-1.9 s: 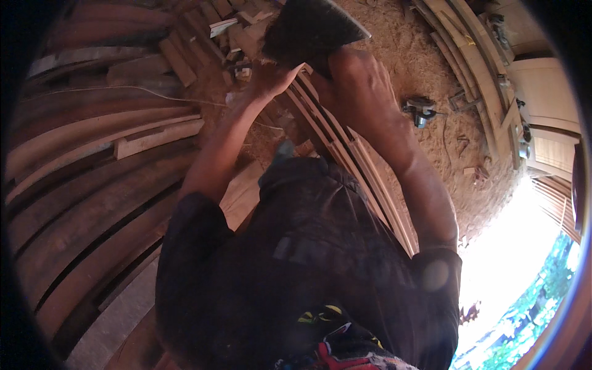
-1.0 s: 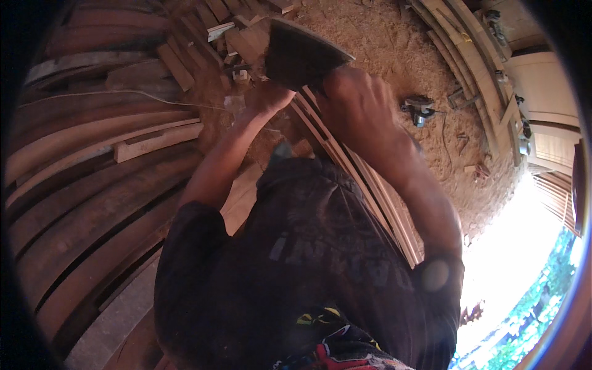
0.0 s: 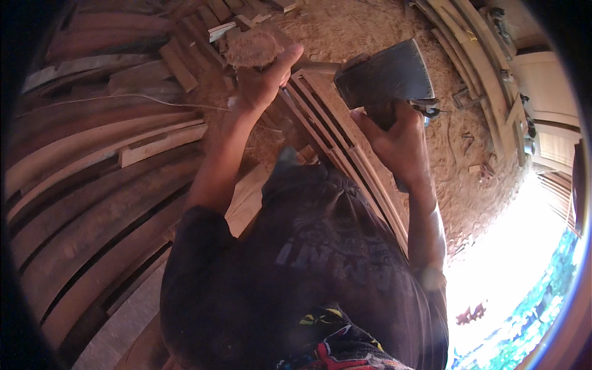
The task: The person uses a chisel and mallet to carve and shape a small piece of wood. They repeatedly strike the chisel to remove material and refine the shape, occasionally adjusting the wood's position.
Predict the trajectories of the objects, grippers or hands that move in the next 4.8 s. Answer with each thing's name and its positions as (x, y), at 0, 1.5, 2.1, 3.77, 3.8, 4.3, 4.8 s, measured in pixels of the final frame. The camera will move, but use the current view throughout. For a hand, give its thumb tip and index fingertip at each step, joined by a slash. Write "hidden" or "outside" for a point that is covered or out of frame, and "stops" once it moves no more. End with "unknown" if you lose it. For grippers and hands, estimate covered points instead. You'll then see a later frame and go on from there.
short-handled steel axe: (383, 90) (378, 119) (401, 105) (432, 39) (470, 46) (385, 109) (402, 163)
wide-bladed chisel with wooden handle: (259, 67) (243, 86) (270, 73) (292, 93) (294, 92) (288, 93) (303, 104)
left hand: (296, 44)/(275, 62) (253, 67)/(257, 75) (303, 55)/(296, 66) (319, 84)/(312, 75) (320, 84)/(313, 76) (318, 80)/(309, 80) (335, 90)/(314, 90)
right hand: (358, 113)/(377, 111) (355, 136)/(366, 130) (368, 123)/(388, 126) (347, 76)/(368, 67) (352, 60)/(376, 53) (363, 133)/(374, 117) (380, 174)/(390, 175)

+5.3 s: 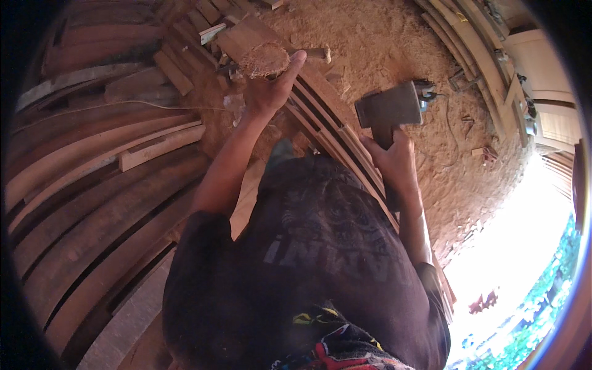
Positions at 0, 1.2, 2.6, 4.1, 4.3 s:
short-handled steel axe: (386, 118) (347, 66) (351, 70) (381, 148) (379, 142)
wide-bladed chisel with wooden handle: (269, 74) (247, 62) (261, 67) (237, 61) (235, 48)
left hand: (301, 57)/(292, 58) (278, 44)/(272, 45) (289, 56)/(280, 55) (263, 34)/(254, 45) (268, 19)/(252, 40)
right hand: (364, 135)/(380, 134) (341, 102)/(352, 92) (347, 104)/(359, 95) (366, 168)/(377, 160) (363, 160)/(375, 155)

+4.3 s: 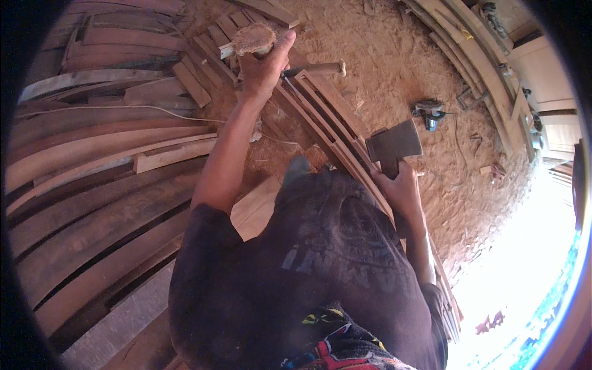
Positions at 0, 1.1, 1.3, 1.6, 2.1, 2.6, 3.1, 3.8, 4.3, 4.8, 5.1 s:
short-handled steel axe: (391, 154) (372, 148) (390, 189) (397, 192) (393, 189) stops
wide-bladed chisel with wooden handle: (262, 57) (280, 64) (278, 79) (208, 81) (209, 170) hidden hidden hidden (174, 95) (204, 83) (217, 41)
long narrow chisel with wooden handle: (301, 70) (301, 70) (301, 70) (301, 70) (301, 70) (295, 75) (292, 57) (320, 65) (297, 65) (329, 70) (317, 71)
left hand: (292, 33)/(278, 52) (310, 48)/(297, 61) (314, 59)/(301, 76) (226, 59)/(217, 67) (217, 160)/(213, 166) (230, 172)/(223, 170) (201, 142)/(194, 134) (188, 145)/(185, 147) (180, 90)/(180, 90) (210, 84)/(208, 85) (223, 45)/(222, 41)
right hand: (375, 171)/(387, 167) (362, 170)/(372, 154) (384, 210)/(396, 194) (397, 215)/(409, 198) (349, 98)/(350, 83) (309, 82)/(306, 75) (306, 74)/(313, 66) (331, 92)/(348, 95) (315, 88)/(328, 89) (332, 95)/(341, 101) (315, 94)/(321, 98)

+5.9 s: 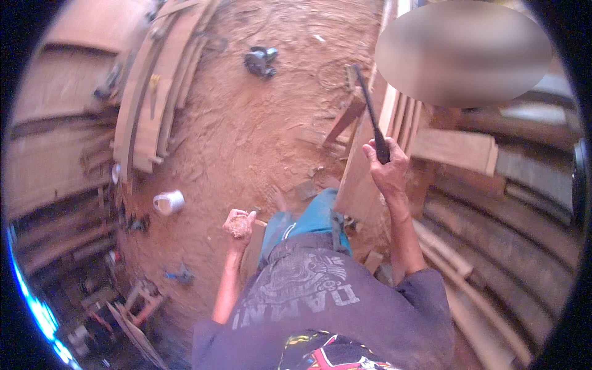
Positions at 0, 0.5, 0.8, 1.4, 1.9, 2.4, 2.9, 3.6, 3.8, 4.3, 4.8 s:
wide-bladed chisel with wooden handle: (240, 225) (286, 187) (353, 197) (364, 194) (367, 213) (386, 206) (424, 184) stops
long narrow chisel with wooden handle: (381, 145) (336, 184) (379, 199) (378, 196) (362, 212) (355, 218) (375, 215) (375, 233) (375, 206) (385, 216) (402, 218)
left hand: (252, 214)/(245, 217) (304, 217)/(302, 206) (332, 233)/(350, 228) (369, 142)/(386, 135) (390, 98)/(425, 112) (385, 94)/(414, 111) (386, 97)/(417, 114) (381, 98)/(415, 116) (383, 95)/(419, 111) (377, 201)/(412, 215) (395, 212)/(411, 220)
right hand: (366, 146)/(375, 145) (321, 176)/(318, 178) (368, 188)/(367, 189) (372, 189)/(384, 199) (363, 204)/(370, 217) (364, 201)/(360, 218) (374, 211)/(393, 213) (375, 240)/(392, 223) (370, 211)/(389, 195) (378, 226)/(399, 215) (427, 251)/(441, 229)

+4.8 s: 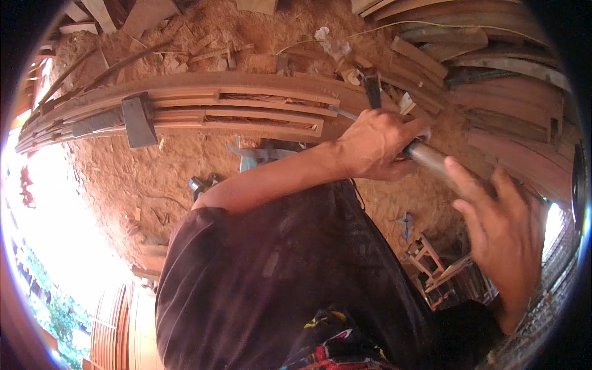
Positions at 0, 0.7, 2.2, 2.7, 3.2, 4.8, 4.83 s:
long narrow chisel with wooden handle: (413, 150) (388, 126) (423, 168) (414, 155) (395, 137) (261, 26) (187, 31)
left hand: (406, 159)/(418, 134) (378, 125)/(381, 112) (418, 183)/(437, 155) (415, 170)/(424, 149) (390, 145)/(396, 128) (326, 9)/(317, 41) (237, 3)/(250, 45)
right hand: (466, 206)/(455, 159) (411, 147)/(409, 127) (464, 213)/(460, 174) (440, 181)/(447, 163) (419, 163)/(424, 144) (504, 130)/(486, 103) (457, 110)/(443, 88)

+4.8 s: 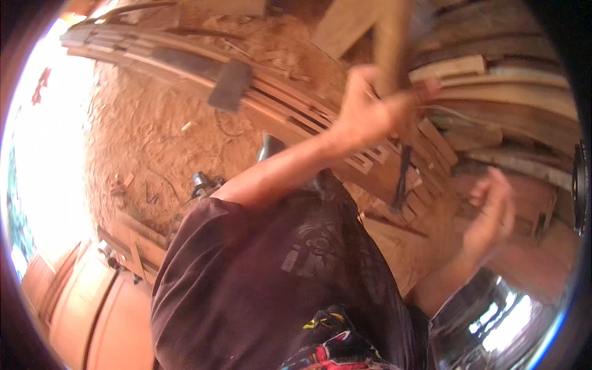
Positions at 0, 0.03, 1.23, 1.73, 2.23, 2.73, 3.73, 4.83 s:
short-handled steel axe: (224, 81) (224, 81) (294, 72) (440, 193) (434, 212) (463, 192) (517, 284) (449, 157)
long narrow chisel with wooden handle: (390, 79) (356, 52) (153, 189) (203, 137) (343, 114) (344, 135) (379, 114) (361, 115)
left hand: (433, 92)/(414, 104) (404, 64)/(386, 87) (136, 175)/(150, 183) (221, 103)/(243, 130) (381, 100)/(354, 124) (386, 126)/(363, 140) (404, 117)/(384, 124) (387, 114)/(375, 120)
right hand: (498, 187)/(490, 172) (473, 171)/(467, 158) (306, 89)/(315, 68) (421, 180)/(414, 195) (417, 200)/(412, 210) (435, 188)/(435, 186) (537, 246)/(534, 234) (447, 176)/(465, 157)

